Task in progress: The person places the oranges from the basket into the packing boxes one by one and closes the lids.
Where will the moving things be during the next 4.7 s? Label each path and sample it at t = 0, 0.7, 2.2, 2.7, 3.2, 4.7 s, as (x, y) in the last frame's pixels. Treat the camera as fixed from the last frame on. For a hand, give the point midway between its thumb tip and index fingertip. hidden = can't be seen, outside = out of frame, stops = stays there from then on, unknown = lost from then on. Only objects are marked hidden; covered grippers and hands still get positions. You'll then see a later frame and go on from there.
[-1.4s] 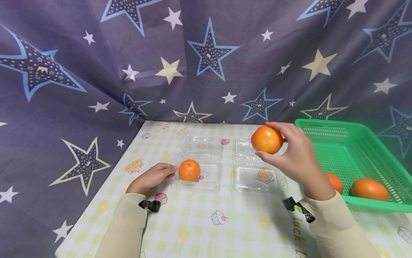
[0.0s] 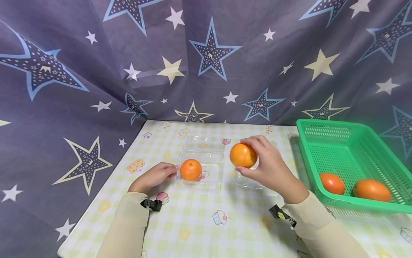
yellowish orange: (243, 156) (224, 160) (210, 167) (209, 168) (210, 169) (210, 172)
right hand: (232, 156) (214, 159) (201, 165) stops

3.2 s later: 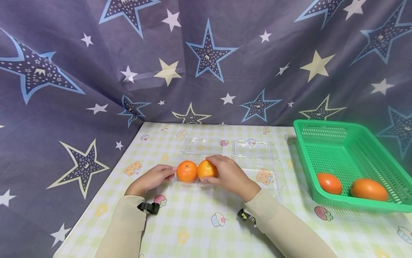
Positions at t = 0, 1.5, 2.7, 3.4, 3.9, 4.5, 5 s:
left hand: (169, 173) (169, 173) (174, 141) (177, 138) (173, 135) (167, 136) (167, 139)
right hand: (199, 169) (200, 170) (212, 146) (212, 147) (213, 148) (216, 145) (215, 148)

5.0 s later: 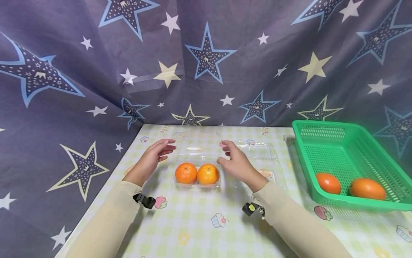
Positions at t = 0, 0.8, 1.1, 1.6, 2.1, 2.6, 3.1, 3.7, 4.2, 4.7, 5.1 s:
clear plastic clamshell box: (198, 162) (197, 168) stops
left hand: (167, 141) (165, 150) (166, 152) (167, 158) (168, 165) (169, 170) (168, 172) (169, 177) stops
right hand: (215, 150) (215, 153) (215, 155) (213, 161) (214, 165) (213, 169) stops

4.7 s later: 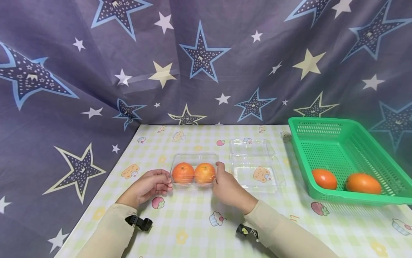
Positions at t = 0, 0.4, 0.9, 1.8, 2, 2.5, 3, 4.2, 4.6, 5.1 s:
left hand: (166, 179) (166, 179) (166, 179) (166, 179) (166, 179) (165, 178) (164, 177) (185, 158) (200, 158) (218, 166)
right hand: (210, 169) (210, 170) (210, 170) (210, 170) (210, 169) (209, 170) (208, 171) (227, 160) (239, 157) (256, 154)

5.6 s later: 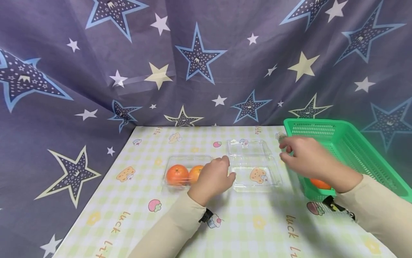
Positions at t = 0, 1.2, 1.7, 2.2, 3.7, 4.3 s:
small reddish orange: (321, 182) (321, 182) hidden hidden (327, 175) (326, 166)
right hand: (274, 151) (301, 165) unknown

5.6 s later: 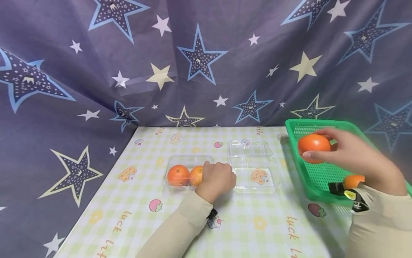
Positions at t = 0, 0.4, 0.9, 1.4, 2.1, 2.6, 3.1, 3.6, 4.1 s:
small reddish orange: (314, 148) (310, 143) (301, 145) (286, 147) (271, 154) (262, 158) (258, 161) (257, 163) (256, 164)
right hand: (301, 144) (297, 140) (286, 141) (271, 146) (258, 154) (251, 158) (248, 162) (246, 164) (244, 164)

